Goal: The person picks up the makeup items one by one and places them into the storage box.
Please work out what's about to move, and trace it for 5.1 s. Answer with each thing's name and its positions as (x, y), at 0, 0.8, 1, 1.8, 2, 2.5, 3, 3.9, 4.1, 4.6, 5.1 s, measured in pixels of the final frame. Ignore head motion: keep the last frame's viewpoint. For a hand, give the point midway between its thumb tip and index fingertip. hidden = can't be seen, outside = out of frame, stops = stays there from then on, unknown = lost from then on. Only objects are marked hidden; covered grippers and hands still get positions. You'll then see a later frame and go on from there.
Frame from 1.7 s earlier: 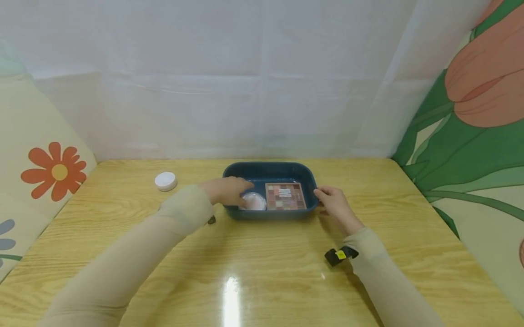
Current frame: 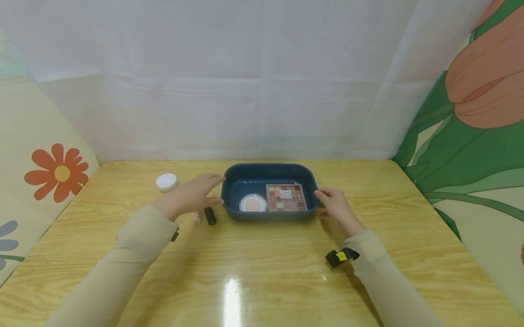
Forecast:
left hand: (224, 189) (212, 191) (210, 193) (194, 193) (191, 192) (186, 191) (181, 190) (172, 185) stops

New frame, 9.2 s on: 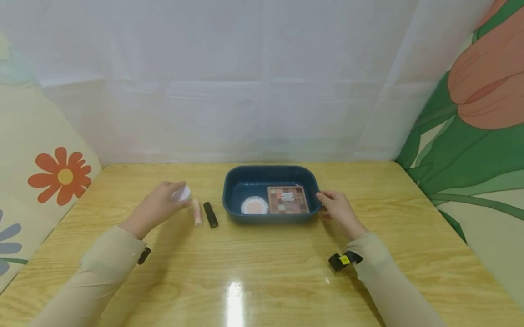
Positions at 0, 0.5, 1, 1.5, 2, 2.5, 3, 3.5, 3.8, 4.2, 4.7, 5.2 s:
small round white jar: (181, 193) (189, 193) (203, 190) (218, 188) (229, 187) (236, 185) (241, 183) (245, 181) (247, 182) (247, 182) (248, 186) hidden
left hand: (188, 193) (197, 193) (210, 190) (224, 186) (235, 187) (241, 186) (245, 183) (248, 185) (251, 185) (253, 184) (256, 183) (259, 186)

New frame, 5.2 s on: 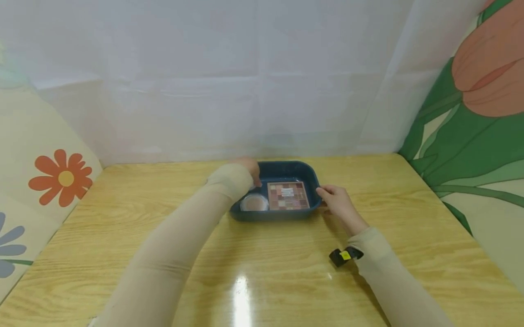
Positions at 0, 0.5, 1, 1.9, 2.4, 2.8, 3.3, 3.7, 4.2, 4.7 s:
left hand: (258, 183) (260, 186) (260, 187) (250, 178) (241, 182) (235, 186) (222, 188) (211, 190) (204, 200) (198, 219)

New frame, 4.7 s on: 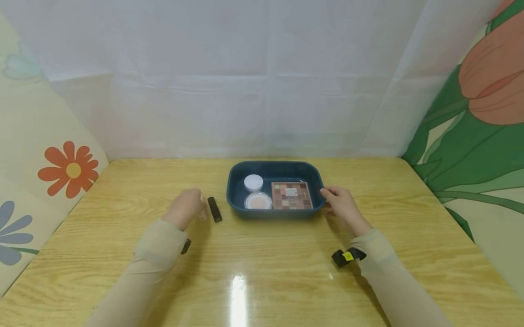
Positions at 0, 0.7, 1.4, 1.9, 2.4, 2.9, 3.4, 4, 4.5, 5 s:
peach-colored makeup tube: (201, 208) (202, 205) (200, 199) (205, 186) (220, 180) (231, 179) (242, 176) (249, 175) (256, 174) (260, 174)
left hand: (203, 215) (201, 214) (201, 206) (204, 196) (216, 190) (226, 187) (236, 185) (244, 181) (256, 178) (260, 178)

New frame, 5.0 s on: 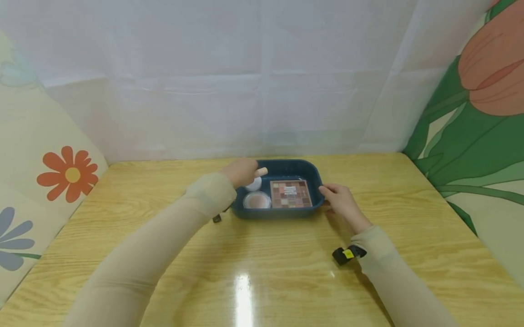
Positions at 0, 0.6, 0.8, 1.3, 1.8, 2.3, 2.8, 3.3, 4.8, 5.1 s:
peach-colored makeup tube: (258, 174) (265, 175) (266, 175) (269, 175) (272, 178) (280, 177) stops
left hand: (258, 177) (265, 179) (269, 177) (273, 176) (277, 177) (279, 179) (284, 184) (285, 177) (229, 181) (219, 184)

